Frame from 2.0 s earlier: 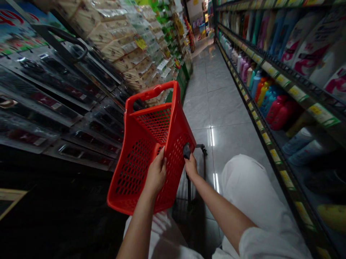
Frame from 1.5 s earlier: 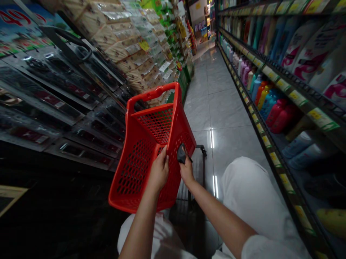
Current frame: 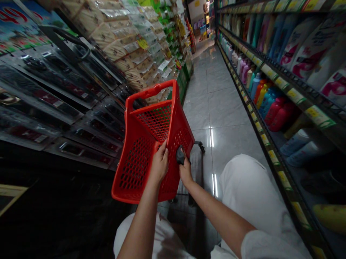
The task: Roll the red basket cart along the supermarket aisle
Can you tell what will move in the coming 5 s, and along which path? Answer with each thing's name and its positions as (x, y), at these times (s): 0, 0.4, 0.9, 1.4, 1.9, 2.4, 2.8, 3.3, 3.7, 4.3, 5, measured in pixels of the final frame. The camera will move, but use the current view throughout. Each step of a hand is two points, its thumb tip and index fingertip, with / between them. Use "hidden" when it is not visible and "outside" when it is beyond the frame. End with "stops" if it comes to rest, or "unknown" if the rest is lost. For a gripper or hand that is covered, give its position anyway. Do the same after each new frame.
red plastic basket cart: (155, 143) (155, 143) (155, 143) (152, 146) (148, 148) (146, 148) (148, 146) (149, 145) (150, 145) (152, 142) (153, 142)
dark gray cleaning cloth: (181, 155) (183, 159) (174, 155) (170, 149) (170, 148) (169, 147) (173, 150) (171, 160) (181, 151) (180, 155) (176, 154)
left hand: (168, 149)/(168, 140) (168, 148)/(168, 139) (166, 150)/(168, 141) (163, 165)/(166, 158) (162, 165)/(167, 156) (160, 159)/(166, 155) (156, 158)/(166, 154) (156, 159)/(166, 154) (156, 160)/(165, 155) (159, 160)/(164, 154) (160, 163)/(163, 158)
right hand: (179, 165)/(180, 150) (180, 165)/(182, 152) (174, 162)/(173, 148) (177, 156)/(165, 143) (179, 155)/(166, 143) (178, 156)/(163, 145) (182, 162)/(168, 149) (179, 166)/(164, 158) (186, 161)/(179, 145) (179, 164)/(179, 150) (178, 164)/(177, 147)

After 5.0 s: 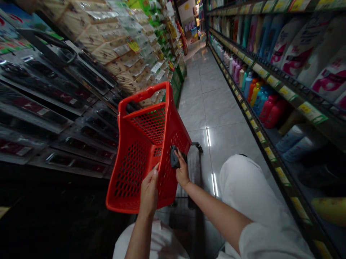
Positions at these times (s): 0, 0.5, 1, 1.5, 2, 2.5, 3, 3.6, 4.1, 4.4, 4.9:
red plastic basket cart: (149, 147) (150, 147) (151, 147) (150, 145) (150, 144) (150, 143) (149, 143) (148, 140) (148, 139) (147, 140) (147, 142)
dark gray cleaning cloth: (175, 158) (178, 154) (183, 152) (179, 158) (177, 160) (175, 159) (177, 159) (175, 160) (177, 160) (179, 152) (171, 134)
left hand: (158, 170)/(161, 163) (159, 169)/(161, 163) (161, 168)/(162, 161) (163, 161)/(163, 155) (163, 158)/(165, 153) (164, 155)/(166, 151) (166, 164)/(166, 155) (171, 155)/(170, 148) (172, 151)/(169, 145) (166, 149)/(170, 145) (158, 148)/(174, 145)
right hand: (177, 168)/(175, 151) (177, 163)/(178, 149) (179, 158)/(179, 149) (179, 167)/(178, 152) (177, 171)/(175, 154) (175, 171)/(174, 155) (175, 167)/(175, 153) (174, 168)/(173, 154) (175, 167)/(174, 153) (182, 165)/(176, 148) (178, 141)/(164, 130)

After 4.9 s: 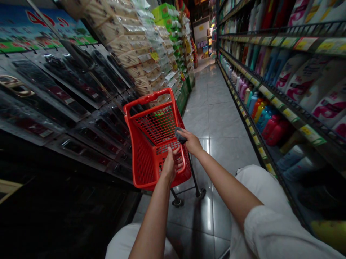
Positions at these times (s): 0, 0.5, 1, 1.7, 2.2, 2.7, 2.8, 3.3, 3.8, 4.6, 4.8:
red plastic basket cart: (159, 140) (159, 141) (158, 142) (160, 140) (164, 138) (165, 137) (164, 137) (165, 137) (165, 137) (163, 134) (164, 134)
dark gray cleaning cloth: (181, 136) (185, 154) (186, 166) (190, 164) (184, 144) (191, 169) (191, 166) (191, 156) (192, 150) (197, 154) (200, 160)
left hand: (169, 147)/(183, 147) (168, 147)/(184, 147) (165, 148)/(182, 146) (173, 148)/(181, 147) (186, 153)/(182, 148) (188, 150)/(185, 146) (189, 154)/(187, 149) unknown
right hand: (187, 143)/(176, 131) (191, 161)/(179, 151) (196, 175)/(180, 162) (197, 174)/(184, 157) (190, 154)/(180, 138) (200, 180)/(186, 160) (198, 179)/(187, 159) (193, 166)/(188, 150) (191, 156)/(188, 147) (196, 163)/(193, 152) (197, 165)/(195, 152)

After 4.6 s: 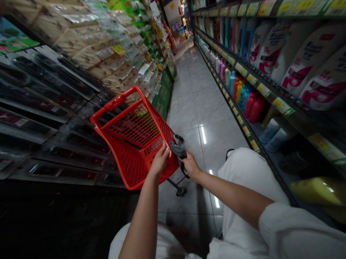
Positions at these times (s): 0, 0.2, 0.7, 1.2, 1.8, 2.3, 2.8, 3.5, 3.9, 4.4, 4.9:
red plastic basket cart: (138, 139) (139, 139) (139, 138) (137, 138) (138, 138) (134, 139) (132, 142) (132, 142) (130, 143) (128, 143) (126, 145)
dark gray cleaning cloth: (178, 151) (183, 155) (180, 157) (179, 161) (180, 158) (178, 153) (173, 148) (177, 147) (178, 149) (176, 151) (175, 152)
left hand: (171, 147)/(170, 140) (172, 144)/(170, 137) (173, 143)/(174, 141) (173, 144)/(175, 144) (173, 142)/(175, 149) (171, 155)/(174, 154) (165, 160)/(165, 166) (171, 153)/(172, 162) (174, 151)/(173, 160) (168, 141)/(175, 152) (163, 139)/(175, 148)
right hand: (179, 159)/(175, 150) (181, 161)/(178, 149) (182, 165)/(176, 151) (182, 170)/(176, 154) (182, 166)/(176, 151) (182, 162)/(176, 146) (182, 159)/(168, 144) (187, 155)/(172, 142) (188, 155)/(173, 143) (187, 156)/(171, 145) (186, 160)/(171, 147)

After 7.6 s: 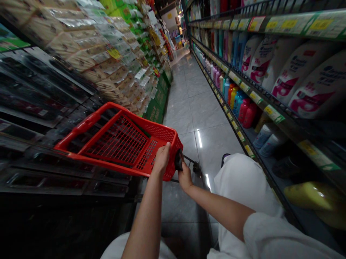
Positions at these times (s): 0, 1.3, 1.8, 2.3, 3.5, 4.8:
red plastic basket cart: (126, 143) (127, 143) (126, 143) (123, 144) (119, 150) (119, 153)
dark gray cleaning cloth: (179, 160) (180, 157) (183, 153) (181, 153) (182, 146) (180, 139)
left hand: (171, 142)/(170, 154) (170, 138)/(172, 149) (170, 137)/(173, 149) (171, 151)/(170, 159) (176, 140)/(176, 149) (172, 136)/(178, 146)
right hand: (177, 166)/(177, 153) (178, 161)/(178, 150) (180, 157)/(179, 148) (180, 159)/(179, 148) (182, 155)/(179, 143) (185, 149)/(176, 133)

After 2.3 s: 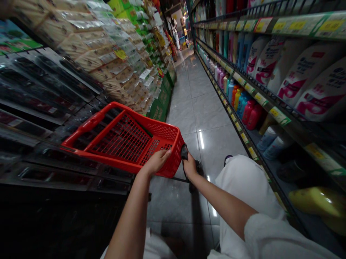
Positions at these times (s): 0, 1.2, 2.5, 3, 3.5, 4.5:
red plastic basket cart: (129, 142) (125, 147) stops
dark gray cleaning cloth: (184, 153) (186, 145) (184, 138) (185, 155) (185, 143) (187, 142)
left hand: (175, 151)/(174, 158) (180, 140)/(179, 148) (175, 135)/(182, 146) (173, 134)/(182, 146) (175, 134)/(182, 147) (177, 135)/(182, 148)
right hand: (183, 158)/(182, 147) (185, 155)/(182, 142) (188, 149)/(180, 132) (188, 166)/(184, 147) (187, 154)/(182, 137) (186, 150)/(184, 140)

